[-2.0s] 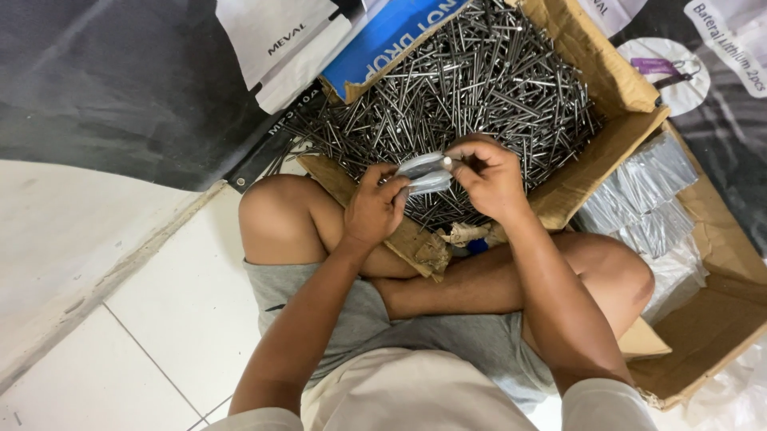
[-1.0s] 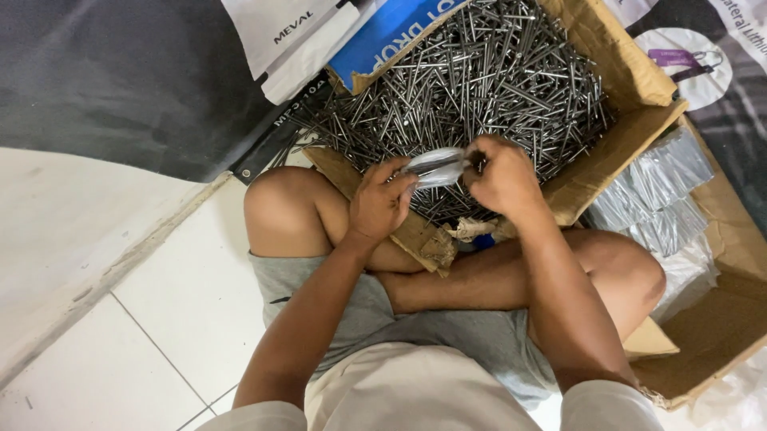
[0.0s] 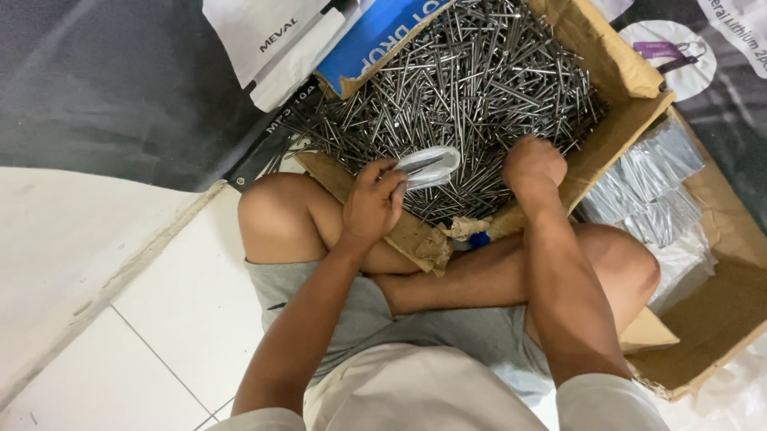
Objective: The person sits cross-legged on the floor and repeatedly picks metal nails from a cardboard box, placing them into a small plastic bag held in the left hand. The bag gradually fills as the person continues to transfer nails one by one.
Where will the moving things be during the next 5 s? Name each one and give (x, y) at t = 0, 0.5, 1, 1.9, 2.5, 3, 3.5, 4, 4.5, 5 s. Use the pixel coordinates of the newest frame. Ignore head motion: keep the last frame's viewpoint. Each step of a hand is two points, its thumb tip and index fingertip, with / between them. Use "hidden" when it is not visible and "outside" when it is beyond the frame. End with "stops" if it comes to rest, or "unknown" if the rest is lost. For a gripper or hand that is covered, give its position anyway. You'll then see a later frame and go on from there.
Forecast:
small bunch of metal nails: hidden hidden hidden (463, 138) (445, 166) (426, 174) hidden hidden hidden hidden
left hand: (404, 184)/(406, 179) (405, 185)/(406, 180) (404, 185)/(404, 179) (402, 188)/(403, 183) (402, 189)/(404, 184) (403, 191)/(403, 185) (405, 192)/(405, 189) (404, 192)/(406, 189) (413, 197)/(405, 182) (387, 185)/(393, 159)
right hand: (519, 161)/(524, 166) (524, 151)/(521, 121) (474, 195)/(471, 190) (459, 147)/(463, 133) (439, 174)/(437, 165) (430, 178)/(425, 173) (435, 179)/(433, 179) (431, 183)/(435, 181) (441, 179)/(444, 170) (442, 169)/(444, 165)

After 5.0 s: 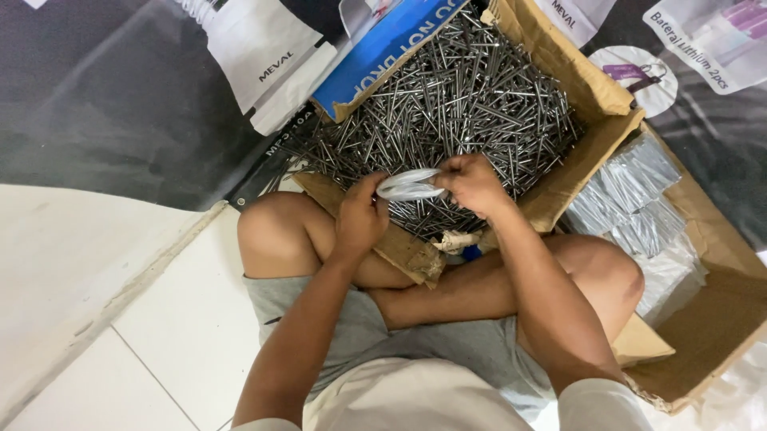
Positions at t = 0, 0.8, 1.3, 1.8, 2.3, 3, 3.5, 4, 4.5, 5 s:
small clear plastic bag: (410, 186) (411, 182) (413, 190) (413, 195) (416, 190) (420, 187) (423, 184) (423, 187) (420, 191) (426, 194)
left hand: (382, 199)/(387, 174) (398, 200)/(401, 193) (396, 193)/(397, 188) (391, 197)/(396, 189) (394, 201)/(398, 195) (400, 199)/(401, 191) (405, 200)/(405, 191) (404, 202)/(403, 194) (402, 205)/(401, 197) (402, 211)/(406, 207)
right hand: (434, 182)/(436, 179) (432, 181)/(433, 184) (429, 199)/(429, 183) (431, 201)/(430, 187) (434, 186)/(435, 175) (462, 179)/(453, 162) (459, 188)/(451, 176) (457, 193)/(460, 189) (473, 181)/(470, 171) (461, 174)/(461, 160)

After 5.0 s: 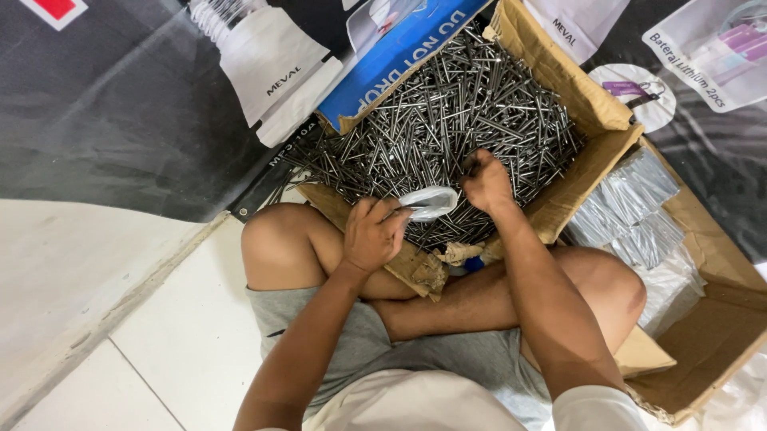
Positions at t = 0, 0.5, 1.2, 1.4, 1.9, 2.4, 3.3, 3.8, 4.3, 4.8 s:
small clear plastic bag: (428, 204) (424, 201) (421, 198) stops
small bunch of metal nails: (469, 166) (466, 166) (464, 150) (463, 157) (447, 176) (432, 183) hidden hidden hidden hidden
right hand: (461, 183)/(461, 169) (454, 174)/(456, 160) (450, 159)/(454, 160) (452, 166)/(467, 139) (433, 182)/(436, 165) (430, 188)/(425, 171) (425, 201)/(415, 193) (424, 207)/(416, 198) (425, 209)/(418, 199) (432, 199)/(426, 189)

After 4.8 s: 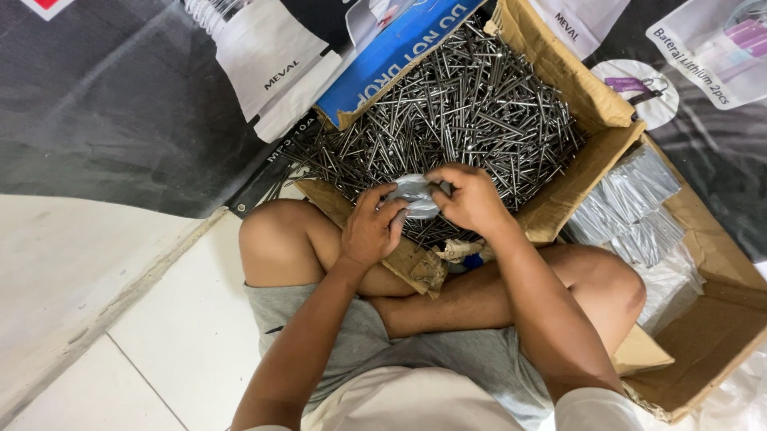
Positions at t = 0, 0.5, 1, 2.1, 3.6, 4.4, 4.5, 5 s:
right hand: (431, 195)/(425, 185) (458, 171)/(452, 160) (445, 194)/(438, 182) (452, 175)/(447, 165) (428, 195)/(423, 183) (424, 206)/(416, 199) (423, 204)/(414, 200) (427, 198)/(418, 191)

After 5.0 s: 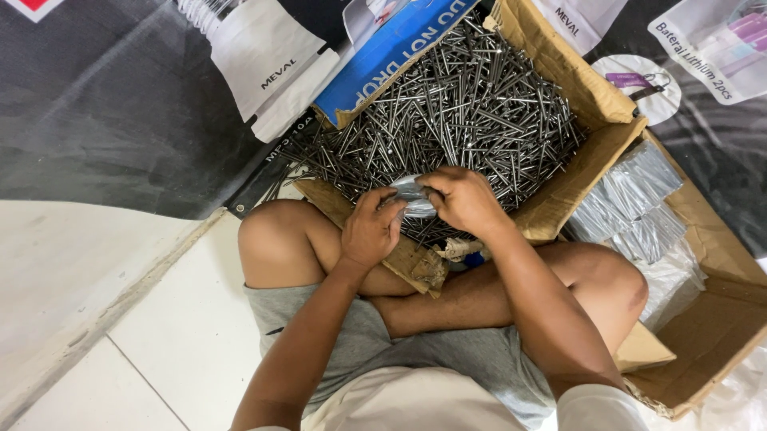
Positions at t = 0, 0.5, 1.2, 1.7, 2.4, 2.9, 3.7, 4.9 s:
small bunch of metal nails: hidden hidden hidden hidden hidden hidden (476, 168) (461, 176)
right hand: (426, 196)/(417, 189) (440, 180)/(432, 168) (440, 178)/(433, 164) (450, 181)/(442, 166) (450, 200)/(443, 182) (456, 195)/(451, 189) (469, 190)/(467, 173) (458, 186)/(451, 170)

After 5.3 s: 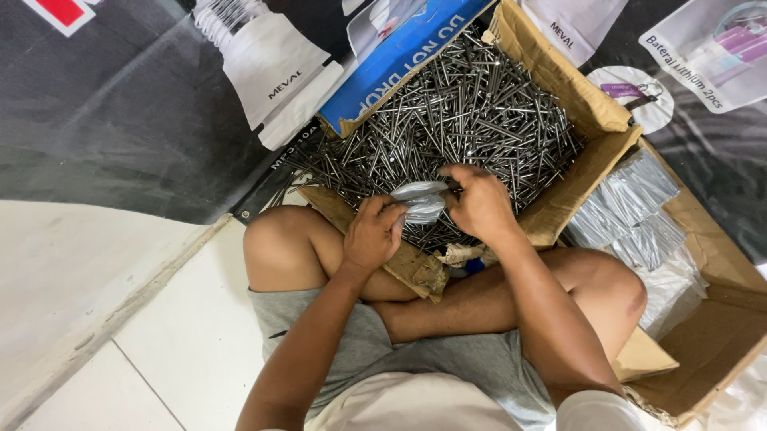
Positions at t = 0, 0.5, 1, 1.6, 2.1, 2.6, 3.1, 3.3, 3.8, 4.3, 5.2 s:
right hand: (443, 200)/(434, 174) (434, 203)/(429, 184) (437, 200)/(428, 188) (457, 178)/(452, 162) (456, 185)/(448, 170) (454, 196)/(446, 185) (456, 163)/(455, 138) (459, 166)/(459, 154) (465, 193)/(465, 194) (465, 181)/(467, 125) (428, 204)/(420, 181)

